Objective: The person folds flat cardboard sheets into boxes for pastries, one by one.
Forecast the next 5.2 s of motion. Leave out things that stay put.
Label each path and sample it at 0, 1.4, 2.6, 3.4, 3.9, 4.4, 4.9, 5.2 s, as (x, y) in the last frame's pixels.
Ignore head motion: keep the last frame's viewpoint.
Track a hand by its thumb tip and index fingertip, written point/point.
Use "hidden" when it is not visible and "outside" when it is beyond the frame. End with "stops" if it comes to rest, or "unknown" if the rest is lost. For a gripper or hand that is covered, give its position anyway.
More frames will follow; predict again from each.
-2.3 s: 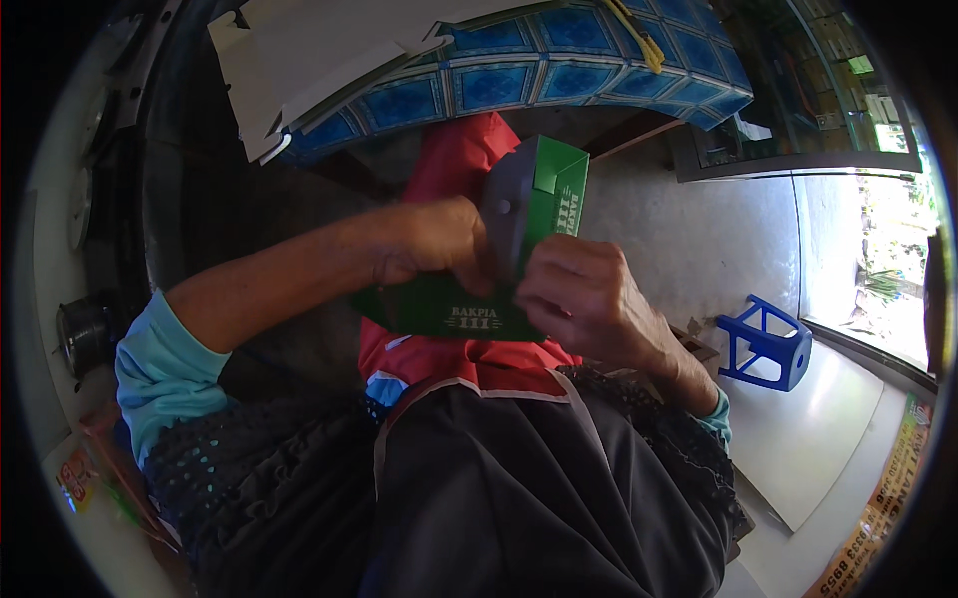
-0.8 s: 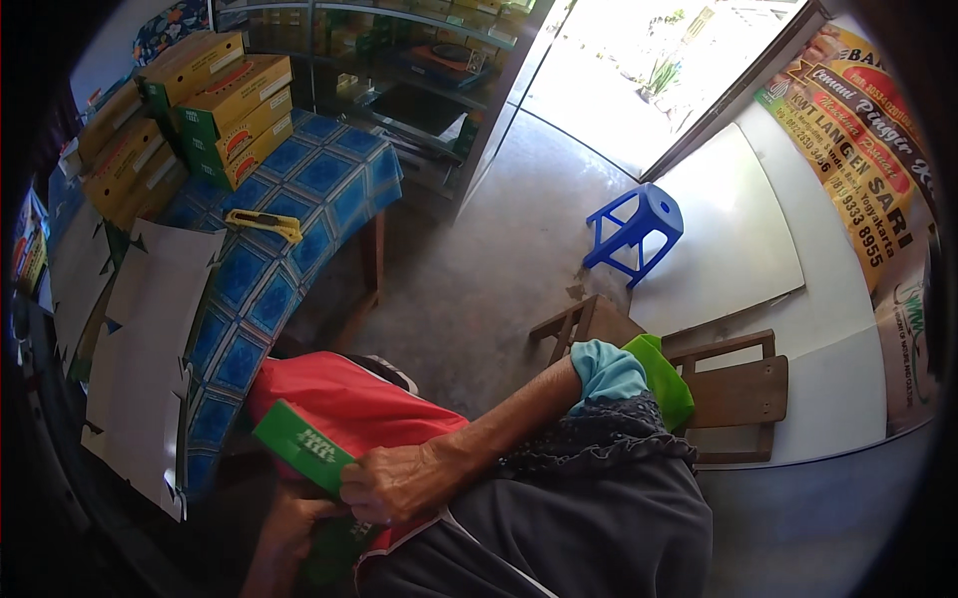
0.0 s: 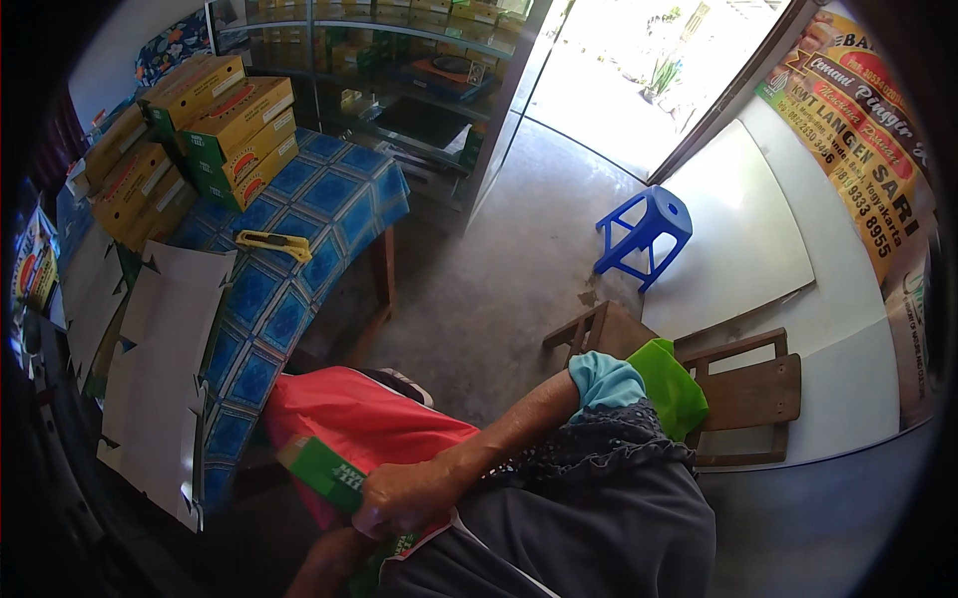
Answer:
yellow and green pastry box: (341, 501) (334, 446) (336, 487) (327, 480) (318, 496) (358, 479) (329, 479) (362, 493)
left hand: (379, 524)/(382, 516) (317, 439)/(320, 424) (372, 457)/(373, 441) (371, 465)/(360, 439) (380, 455)/(377, 447) (393, 553)/(383, 541) (305, 537)/(277, 508) (324, 541)/(298, 508)
right hand: (393, 540)/(387, 534) (381, 496)/(354, 463) (393, 445)/(371, 428) (377, 442)/(361, 418) (383, 453)/(377, 425) (382, 445)/(348, 409) (373, 428)/(356, 426) (386, 451)/(354, 434)

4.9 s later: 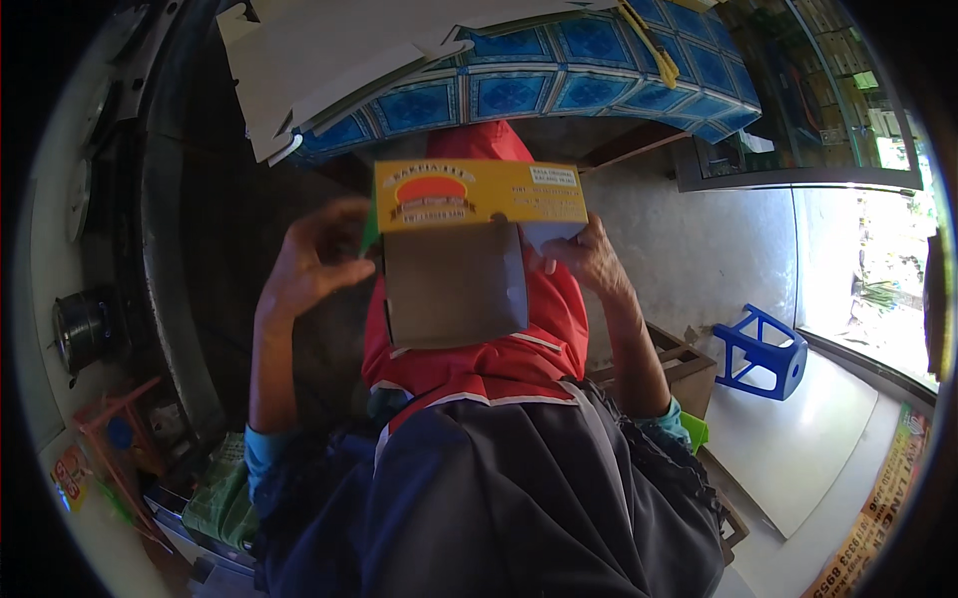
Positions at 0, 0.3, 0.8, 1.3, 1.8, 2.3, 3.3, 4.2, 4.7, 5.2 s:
yellow and green pastry box: (472, 247) (481, 288) (493, 273) (482, 289) (485, 290) (567, 244) hidden hidden hidden hidden
foldable cardboard pastry box sheet: (341, 52) (341, 52) (341, 52) (341, 52) (341, 52) (341, 52) (341, 52) outside outside outside
left hand: (373, 269)/(375, 214) (378, 287)/(399, 236) (431, 334)/(422, 227) (450, 271)/(436, 228) (426, 250)/(434, 237) (526, 248)/(523, 176) unknown
right hand: (550, 249)/(533, 230) (528, 276)/(528, 234) (544, 320)/(566, 227) (537, 269)/(538, 245) (522, 258)/(519, 248) (615, 280)/(609, 200) unknown

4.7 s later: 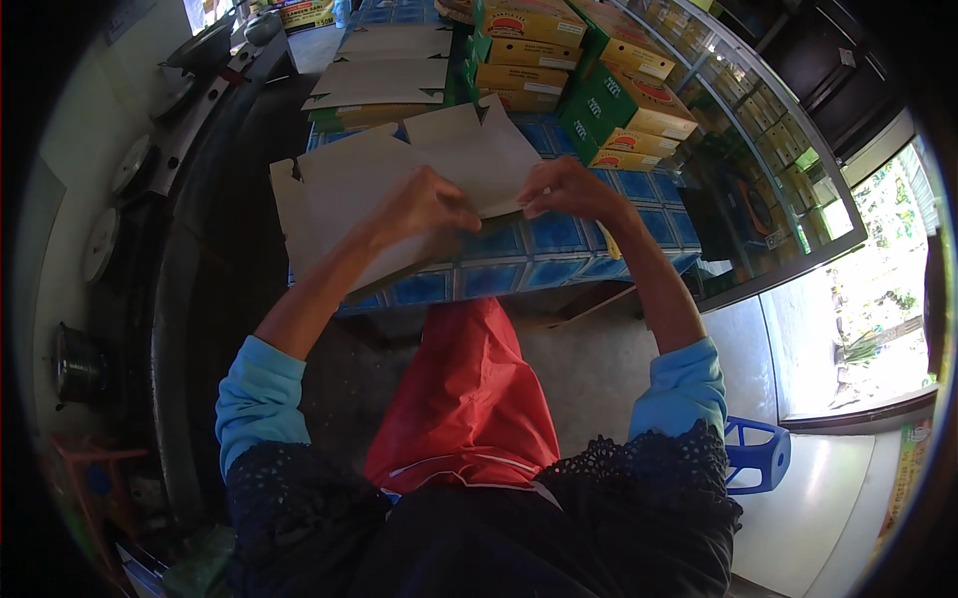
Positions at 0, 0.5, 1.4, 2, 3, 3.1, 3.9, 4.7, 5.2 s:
foldable cardboard pastry box sheet: (404, 187) (443, 200) (498, 425) (505, 431) (504, 428) (504, 428) (505, 393) (547, 370) (553, 383)
left hand: (475, 224)/(470, 209) (464, 163)/(459, 162) (494, 418)/(510, 394) (542, 404)/(553, 394) (540, 406)/(552, 397) (539, 407)/(551, 398) (521, 356)/(531, 344) (549, 360)/(561, 354) (570, 387)/(572, 380)
right hand: (534, 213)/(524, 201) (540, 153)/(548, 120) (617, 371)/(628, 353) (579, 405)/(587, 396) (574, 408)/(574, 397) (567, 411)/(569, 401) (507, 438)/(516, 401) (584, 393)/(592, 368) (590, 395)/(598, 376)

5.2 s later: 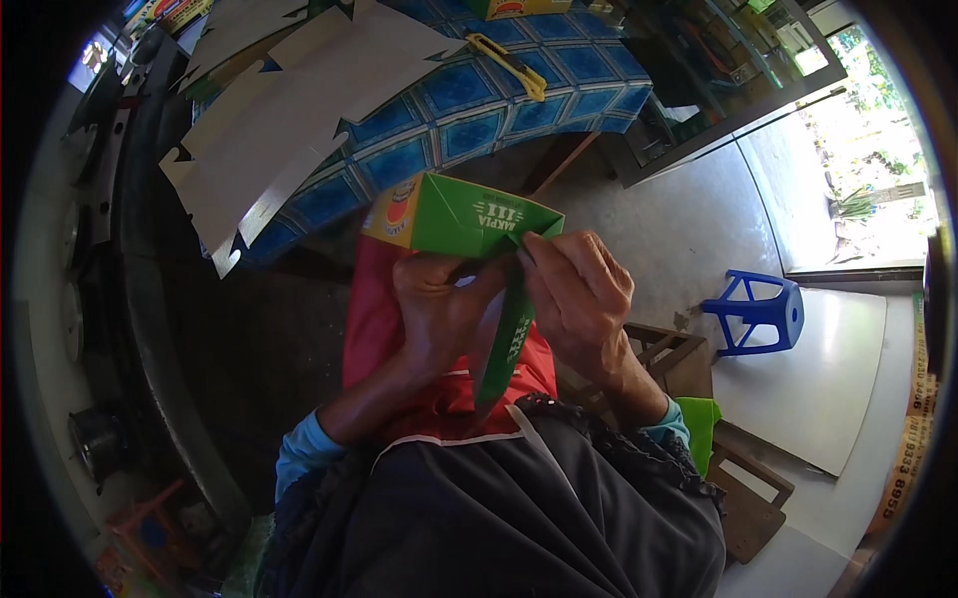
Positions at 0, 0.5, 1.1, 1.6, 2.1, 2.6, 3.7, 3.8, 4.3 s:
foldable cardboard pastry box sheet: (479, 257) (476, 263) (469, 267) (460, 276) (458, 258) (461, 243) (407, 284) (405, 294) (399, 313)
left hand: (507, 257)/(508, 248) (510, 264)/(509, 250) (499, 268)/(500, 256) (467, 268)/(467, 244) (480, 236)/(479, 219) (524, 309)/(525, 304) (482, 336)/(489, 332) (481, 340)/(487, 338) (473, 355)/(476, 352)
right hand: (536, 261)/(534, 234) (533, 269)/(531, 240) (527, 272)/(525, 250) (517, 271)/(514, 242) (511, 257)/(514, 186) (503, 195)/(531, 145) (509, 349)/(508, 338) (508, 345)/(509, 335) (495, 353)/(492, 344)

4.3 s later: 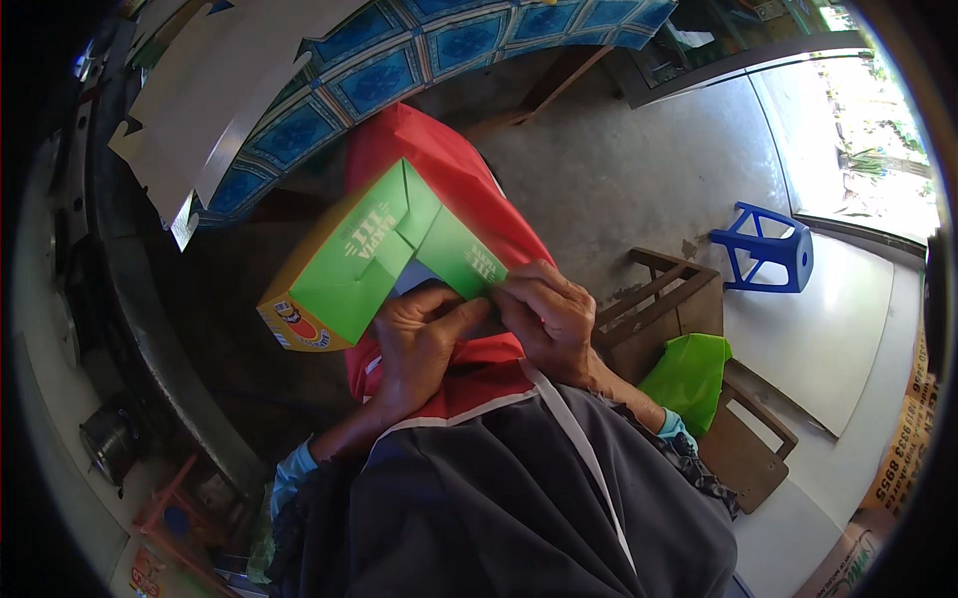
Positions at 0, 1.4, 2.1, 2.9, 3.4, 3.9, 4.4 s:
foldable cardboard pastry box sheet: (389, 257) (391, 229) (379, 297) (382, 303) (381, 306) (368, 318) (375, 319)
left hand: (479, 299)/(483, 296) (485, 274)/(489, 253) (414, 325)/(417, 296) (428, 290)/(437, 238) (414, 273)/(429, 232) (420, 306)/(443, 258) (420, 292)/(438, 248)
right hand: (504, 295)/(501, 286) (508, 268)/(515, 243) (485, 249)/(472, 238) (476, 270)/(475, 258) (453, 294)/(455, 283) (448, 309)/(448, 294) (450, 307)/(456, 289)

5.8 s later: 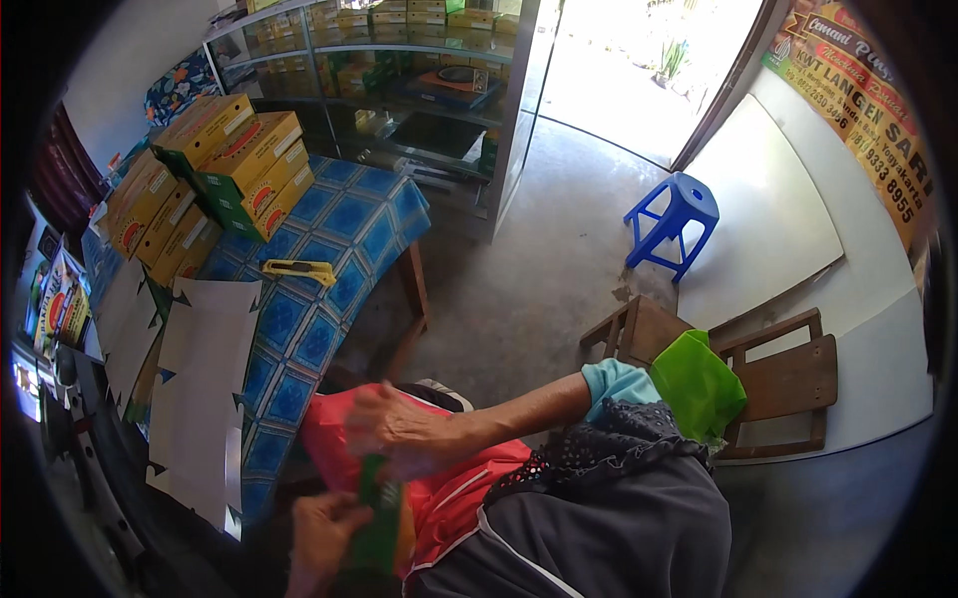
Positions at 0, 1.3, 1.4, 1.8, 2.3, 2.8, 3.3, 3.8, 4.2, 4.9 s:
foldable cardboard pastry box sheet: (371, 523) (355, 472) (358, 475) (351, 475) (350, 498) (364, 490) (363, 489) (360, 490) (363, 495) (318, 494)
left hand: (365, 512)/(362, 506) (353, 462)/(358, 453) (356, 464)/(360, 454) (366, 479)/(372, 471) (371, 523)/(376, 510) (395, 511)/(395, 494) (396, 512)/(398, 496) (396, 511)/(399, 497) (381, 510)/(392, 498) (350, 491)/(355, 486)
right hand: (383, 481)/(368, 461) (394, 459)/(372, 448) (399, 466)/(366, 449) (402, 468)/(380, 447) (403, 485)/(373, 471) (408, 492)/(401, 487) (408, 496)/(402, 488) (408, 499)/(398, 498) (401, 504)/(386, 504) (389, 537)/(352, 515)

